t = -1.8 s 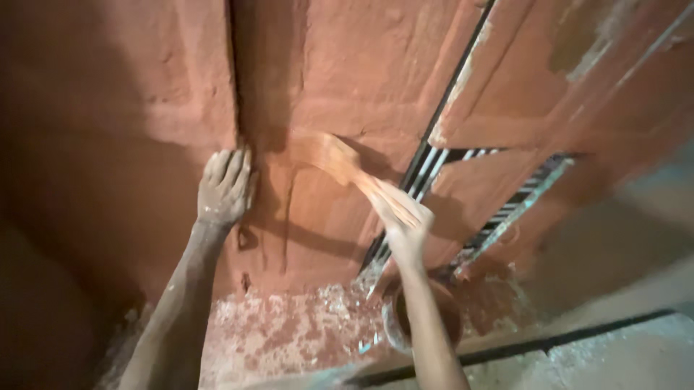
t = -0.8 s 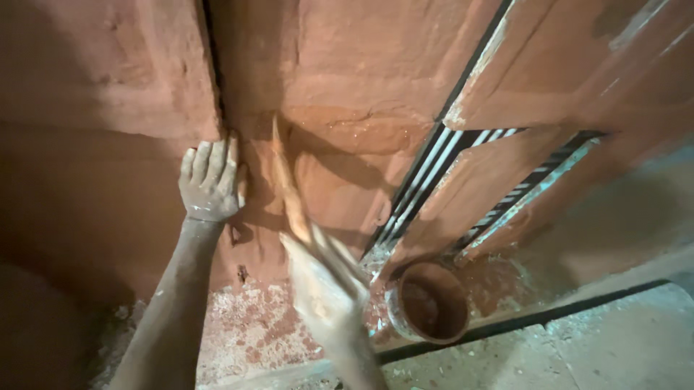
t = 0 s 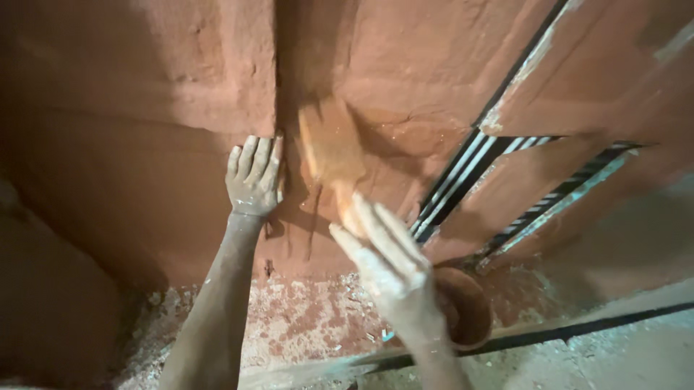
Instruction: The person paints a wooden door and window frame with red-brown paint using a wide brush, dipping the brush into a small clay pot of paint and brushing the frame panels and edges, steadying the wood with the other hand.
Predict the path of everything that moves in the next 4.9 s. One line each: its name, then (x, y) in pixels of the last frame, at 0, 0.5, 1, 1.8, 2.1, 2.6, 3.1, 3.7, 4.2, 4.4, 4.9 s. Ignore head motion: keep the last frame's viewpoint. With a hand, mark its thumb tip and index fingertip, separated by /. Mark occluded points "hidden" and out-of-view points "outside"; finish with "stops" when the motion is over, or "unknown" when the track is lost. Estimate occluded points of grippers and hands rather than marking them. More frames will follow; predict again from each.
wide paint brush: (339, 175) (316, 233) (322, 208) (450, 220) (331, 216) (460, 214) (355, 223) (359, 220) (347, 219) (306, 219) (377, 219)
left hand: (286, 167)/(281, 132) (281, 165)/(282, 132) (282, 166)/(282, 133) (277, 160)/(273, 132) (281, 160)/(273, 132) (285, 161)/(275, 127) (304, 219)/(284, 193) (343, 262)/(347, 243) (307, 235)/(291, 207) (302, 250)/(286, 217) (300, 247)/(283, 210)
right hand: (357, 238)/(339, 229) (331, 268)/(312, 262) (331, 257)/(320, 251) (441, 250)/(446, 240) (340, 271)/(338, 262) (443, 252)/(446, 239) (344, 265)/(351, 243) (350, 250)/(344, 243) (352, 242)/(352, 225) (324, 260)/(319, 242) (379, 242)/(382, 218)

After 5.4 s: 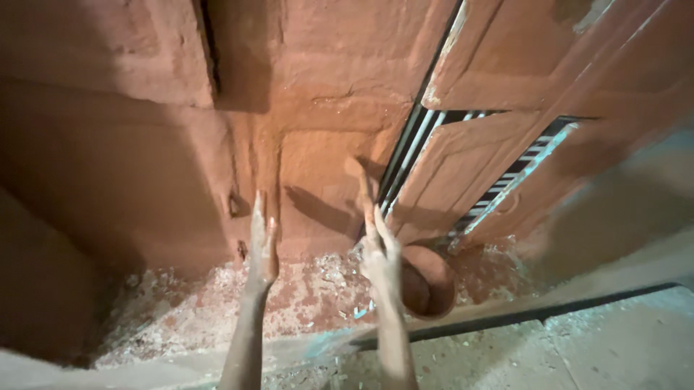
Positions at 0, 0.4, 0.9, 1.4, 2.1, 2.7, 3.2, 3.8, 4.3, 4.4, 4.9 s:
wide paint brush: (364, 193) (359, 214) (384, 165) (335, 211) (305, 196) (317, 182) (397, 179) (422, 133) (413, 270) (449, 285) (431, 293)
left hand: (274, 214)/(260, 185) (321, 211)/(304, 183) (322, 211)/(303, 183) (295, 214)/(277, 184) (272, 212)/(254, 184) (266, 213)/(249, 182) (248, 185)/(221, 147) (320, 169)/(279, 129) (420, 319)/(394, 289) (434, 323)/(406, 292) (424, 299)/(390, 292)
right hand: (368, 223)/(369, 202) (358, 243)/(360, 220) (378, 202)/(387, 176) (340, 240)/(339, 215) (309, 222)/(309, 198) (320, 216)/(324, 191) (387, 196)/(399, 178) (409, 150)/(420, 128) (425, 295)/(420, 276) (455, 301)/(453, 286) (431, 292)/(434, 295)

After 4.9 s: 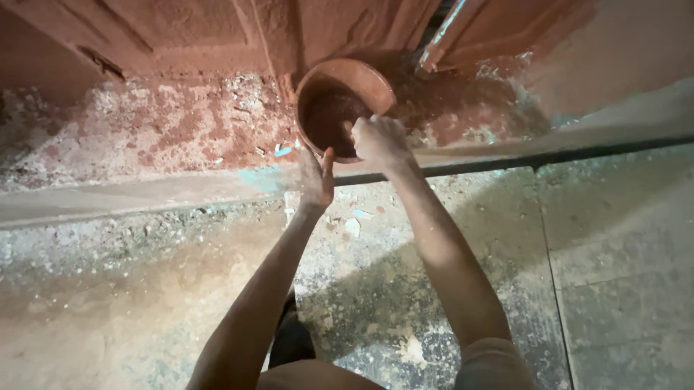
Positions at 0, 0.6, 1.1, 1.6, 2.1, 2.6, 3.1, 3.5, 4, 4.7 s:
wide paint brush: (349, 128) (356, 113) (345, 133) (382, 108) (407, 139) (372, 163) (346, 140) outside outside outside
left hand: (334, 135)/(299, 125) (339, 134)/(303, 117) (340, 134)/(303, 113) (342, 143)/(306, 126) (341, 139)/(309, 130) (328, 127)/(293, 109) (79, 141)/(96, 122) outside outside outside
right hand: (347, 126)/(354, 131) (358, 110)/(363, 110) (330, 130)/(339, 128) (412, 138)/(415, 116) (421, 187)/(438, 171) (374, 186)/(365, 199) (335, 159)/(345, 139) outside outside outside

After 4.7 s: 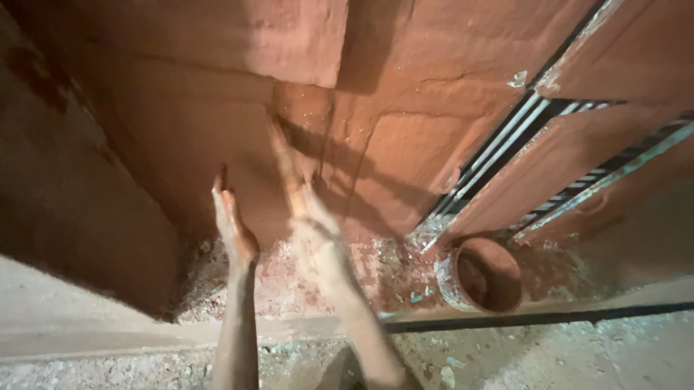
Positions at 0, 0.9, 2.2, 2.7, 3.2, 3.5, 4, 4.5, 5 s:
wide paint brush: (287, 168) (289, 196) (322, 249) (320, 218) (338, 185) (299, 197) (290, 246) (325, 189) (236, 167)
left hand: (227, 195)/(219, 166) (236, 211)/(226, 182) (284, 212)/(269, 184) (260, 225)/(248, 196) (255, 222)/(245, 192) (242, 219)/(232, 190) (246, 215)/(236, 186) (232, 213)/(220, 182) (168, 185)/(160, 144)
right hand: (299, 217)/(310, 183) (291, 247)/(302, 215) (319, 278)/(327, 249) (317, 259)/(326, 222) (325, 239)/(351, 203) (284, 247)/(311, 209) (282, 265)/(290, 249) (295, 225)/(329, 197) (241, 201)/(255, 170)

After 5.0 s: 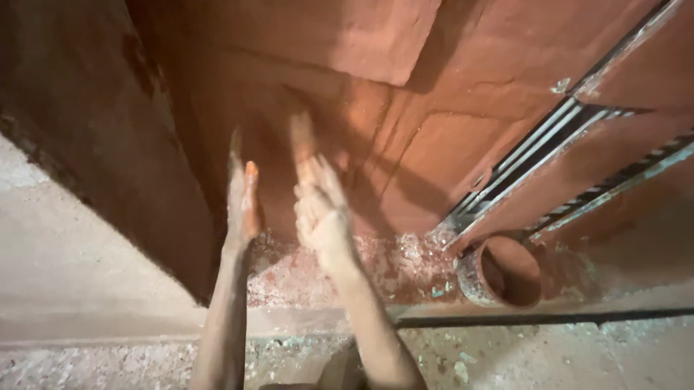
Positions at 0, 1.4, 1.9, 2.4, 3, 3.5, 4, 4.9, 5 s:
wide paint brush: (305, 154) (265, 104) (173, 98) (285, 139) (262, 158) (339, 184) (349, 182) (373, 183) (364, 194)
left hand: (251, 166)/(234, 130) (173, 125)/(151, 76) (156, 161)/(165, 131) (187, 173)/(191, 131) (196, 184)/(194, 163) (224, 189)/(217, 159) (246, 195)/(241, 170) (301, 213)/(293, 187) (310, 216)/(301, 188)
right hand: (311, 185)/(318, 158) (255, 139)/(269, 118) (190, 142)/(196, 111) (267, 174)/(301, 138) (247, 175)/(276, 144) (310, 202)/(345, 181) (328, 218)/(345, 199) (358, 232)/(384, 193) (356, 242)/(373, 207)

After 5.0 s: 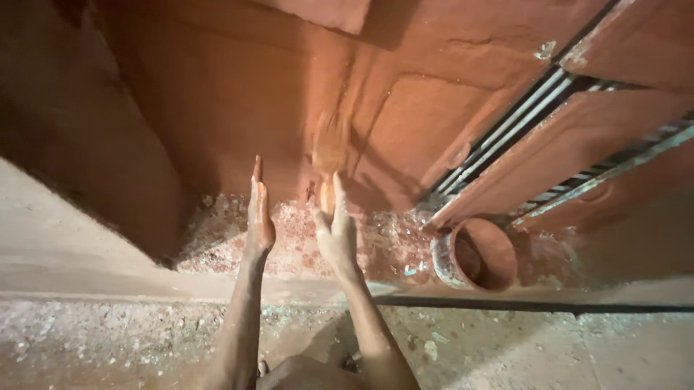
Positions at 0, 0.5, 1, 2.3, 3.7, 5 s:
wide paint brush: (330, 163) (373, 135) (340, 197) (399, 143) (511, 115) (386, 173)
right hand: (318, 213)/(339, 178) (357, 184)/(382, 147) (340, 227)/(352, 191) (389, 183)/(385, 168) (510, 148)/(484, 140) (389, 185)/(377, 183)

